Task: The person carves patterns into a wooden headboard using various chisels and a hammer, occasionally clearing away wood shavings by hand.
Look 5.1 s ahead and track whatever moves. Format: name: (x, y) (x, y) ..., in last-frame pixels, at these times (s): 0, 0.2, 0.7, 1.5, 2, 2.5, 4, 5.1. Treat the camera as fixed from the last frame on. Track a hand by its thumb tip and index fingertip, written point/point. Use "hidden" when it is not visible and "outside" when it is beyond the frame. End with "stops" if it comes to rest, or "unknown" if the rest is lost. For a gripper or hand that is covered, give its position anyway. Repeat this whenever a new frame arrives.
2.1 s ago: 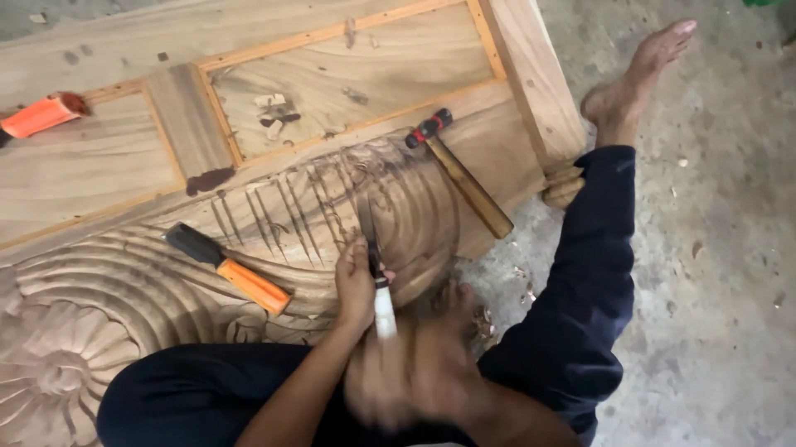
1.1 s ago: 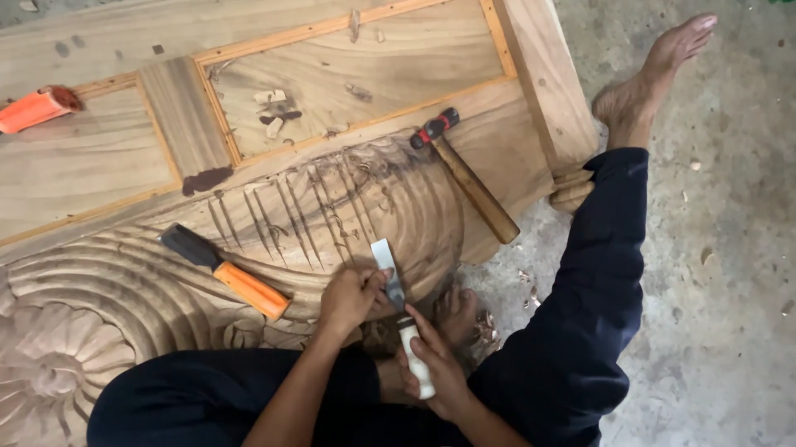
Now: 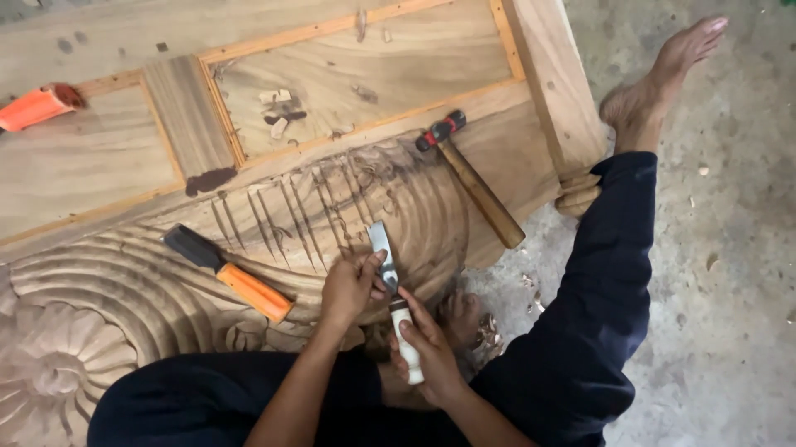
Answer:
white-handled chisel: (396, 300) (393, 294) (384, 287) (373, 308) (396, 326) (388, 302) (392, 318) (389, 321)
left hand: (381, 254)/(386, 263) (378, 251)/(385, 260) (366, 241)/(373, 251) (350, 269)/(358, 268) (376, 278)/(387, 287) (372, 269)/(383, 271) (375, 275)/(391, 286) (373, 283)/(389, 293)
right hand: (401, 324)/(401, 289) (398, 319)/(398, 285) (386, 311)/(387, 275) (372, 343)/(374, 299) (395, 348)/(400, 309) (390, 333)/(394, 294) (391, 346)/(397, 303) (387, 354)/(394, 309)

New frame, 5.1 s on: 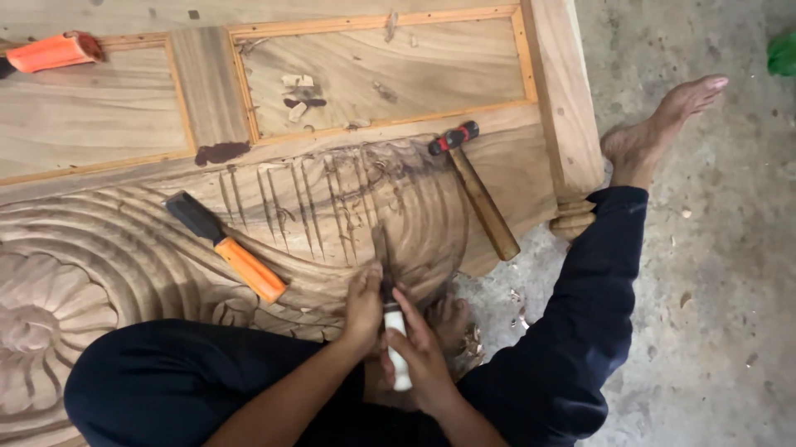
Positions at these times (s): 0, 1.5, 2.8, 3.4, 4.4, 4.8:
white-handled chisel: (391, 305) (393, 306) (387, 276) (401, 308) (401, 284) (389, 248)
left hand: (378, 267)/(392, 279) (377, 260)/(389, 263) (359, 233)/(364, 225) (394, 262)/(389, 269) (389, 234)/(389, 248) (375, 212)/(379, 221)
right hand: (390, 335)/(398, 294) (389, 328)/(399, 285) (390, 306)/(393, 260) (409, 323)/(404, 294) (408, 296)/(404, 270) (395, 262)/(393, 237)

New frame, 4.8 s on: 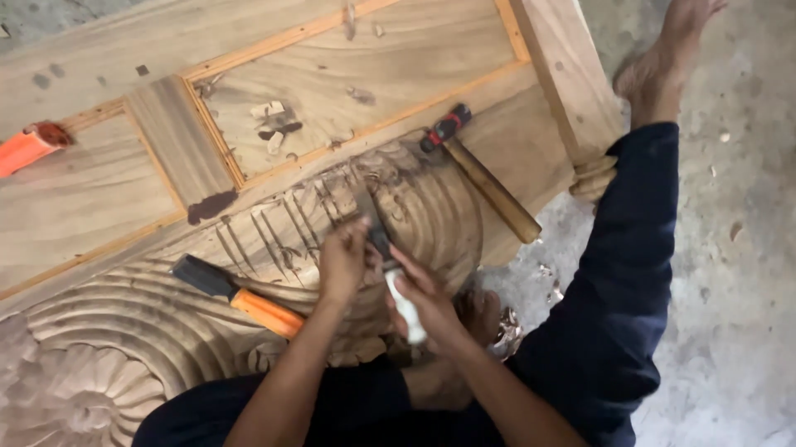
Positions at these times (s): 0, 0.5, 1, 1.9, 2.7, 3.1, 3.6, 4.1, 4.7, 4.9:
white-handled chisel: (389, 264) (416, 317) (412, 304) (406, 290) (405, 309) (400, 300) (395, 288) (378, 278) (395, 298) (391, 291)
left hand: (368, 231)/(376, 236) (400, 272)/(398, 287) (395, 262)/(394, 277) (383, 245)/(391, 257) (384, 258)/(388, 267) (381, 255)/(388, 268) (373, 243)/(384, 260) (353, 234)/(369, 242) (372, 259)/(386, 261) (372, 254)/(390, 258)
right hand: (396, 283)/(392, 253) (429, 330)/(419, 303) (428, 323)/(416, 295) (418, 304)/(406, 276) (412, 325)/(408, 293) (406, 320)/(402, 287) (400, 307)/(396, 273) (381, 298)/(379, 260) (394, 314)/(395, 279) (393, 312)/(394, 276)

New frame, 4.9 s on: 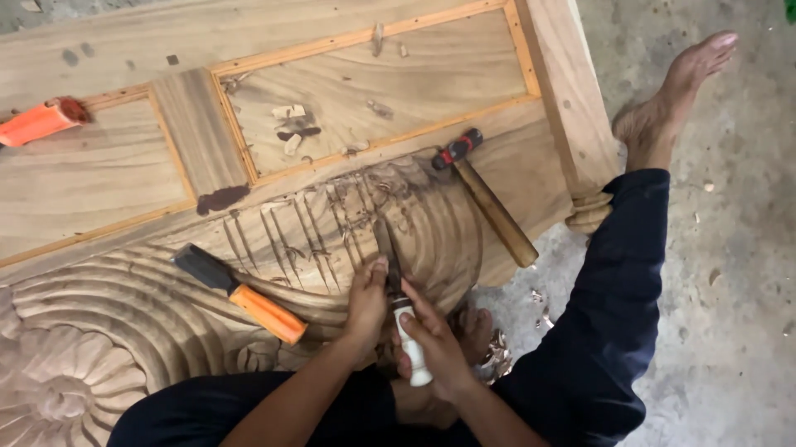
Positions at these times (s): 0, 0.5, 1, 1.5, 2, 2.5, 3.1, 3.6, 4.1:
white-handled chisel: (399, 299) (381, 257) (394, 292) (390, 287) (382, 270) (411, 256) (400, 287) stops
left hand: (382, 261)/(399, 268) (360, 228)/(373, 227) (378, 251)/(393, 262) (372, 246)/(388, 251) (360, 231)/(375, 228) (364, 219)/(367, 213) (389, 243)/(390, 254) (384, 234)/(388, 243) (388, 236)/(387, 251)
right hand: (403, 319)/(404, 284) (383, 281)/(385, 246) (396, 311)/(397, 276) (391, 303)/(396, 266) (380, 288)/(384, 250) (411, 275)/(411, 244) (415, 301)/(404, 276) stops

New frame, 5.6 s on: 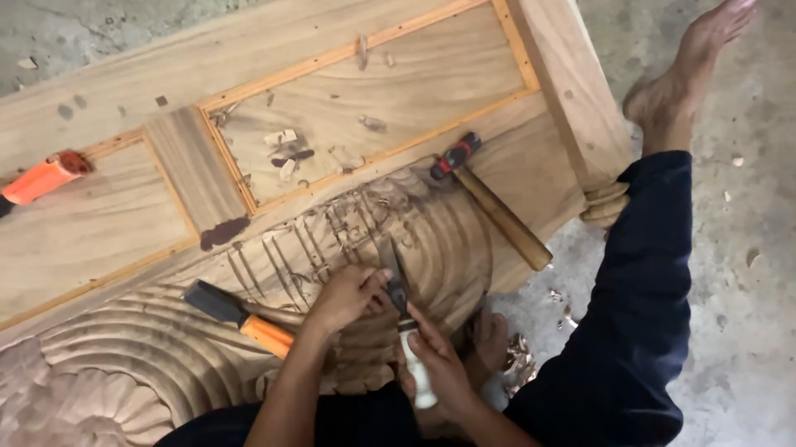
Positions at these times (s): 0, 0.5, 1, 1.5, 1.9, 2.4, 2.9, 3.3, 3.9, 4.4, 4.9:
white-handled chisel: (405, 322) (395, 301) (386, 284) (400, 304) (397, 298) (395, 295) (374, 268) (392, 306) (390, 295) (384, 288) (342, 251)
left hand: (387, 273)/(389, 287) (373, 257)/(382, 266) (361, 245)/(372, 246) (382, 262)/(386, 271) (379, 253)/(384, 267) (376, 246)/(381, 260) (352, 229)/(366, 244) (373, 263)/(382, 269) (369, 253)/(381, 260) (362, 244)/(378, 256) (320, 226)/(336, 222)
right hand: (411, 336)/(406, 304) (401, 316)/(397, 287) (389, 297)/(386, 266) (413, 318)/(404, 291) (410, 309)/(399, 284) (407, 303)/(397, 277) (383, 285)/(378, 253) (396, 320)/(395, 290) (393, 308)/(392, 278) (387, 302)/(385, 270) (349, 280)/(347, 243)

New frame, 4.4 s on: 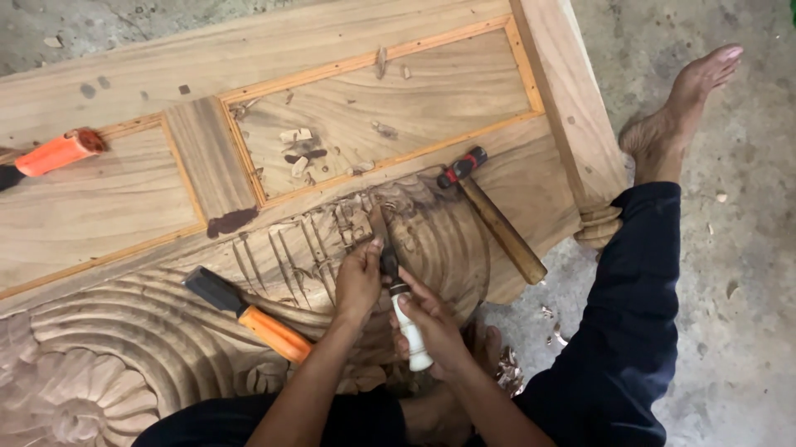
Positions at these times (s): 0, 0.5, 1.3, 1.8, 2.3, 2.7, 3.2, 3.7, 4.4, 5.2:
white-handled chisel: (397, 286) (359, 246) (400, 307) (394, 294) (385, 276) (380, 280) (385, 263) (416, 299) (394, 307) (393, 292)
left hand: (377, 240)/(391, 254) (339, 219)/(354, 217) (377, 265)/(393, 266) (376, 258)/(390, 259) (366, 241)/(384, 246) (363, 238)/(377, 242) (366, 232)/(378, 230) (404, 251)/(411, 245) (390, 265)/(381, 277) (382, 252)/(381, 267)
right hand: (401, 299)/(399, 268) (366, 274)/(364, 238) (401, 314)/(401, 283) (398, 308)/(397, 277) (384, 291)/(387, 258) (384, 324)/(386, 286) (406, 347)/(399, 327) (401, 334)/(406, 308) (408, 332)/(399, 304) (406, 322)/(399, 298)

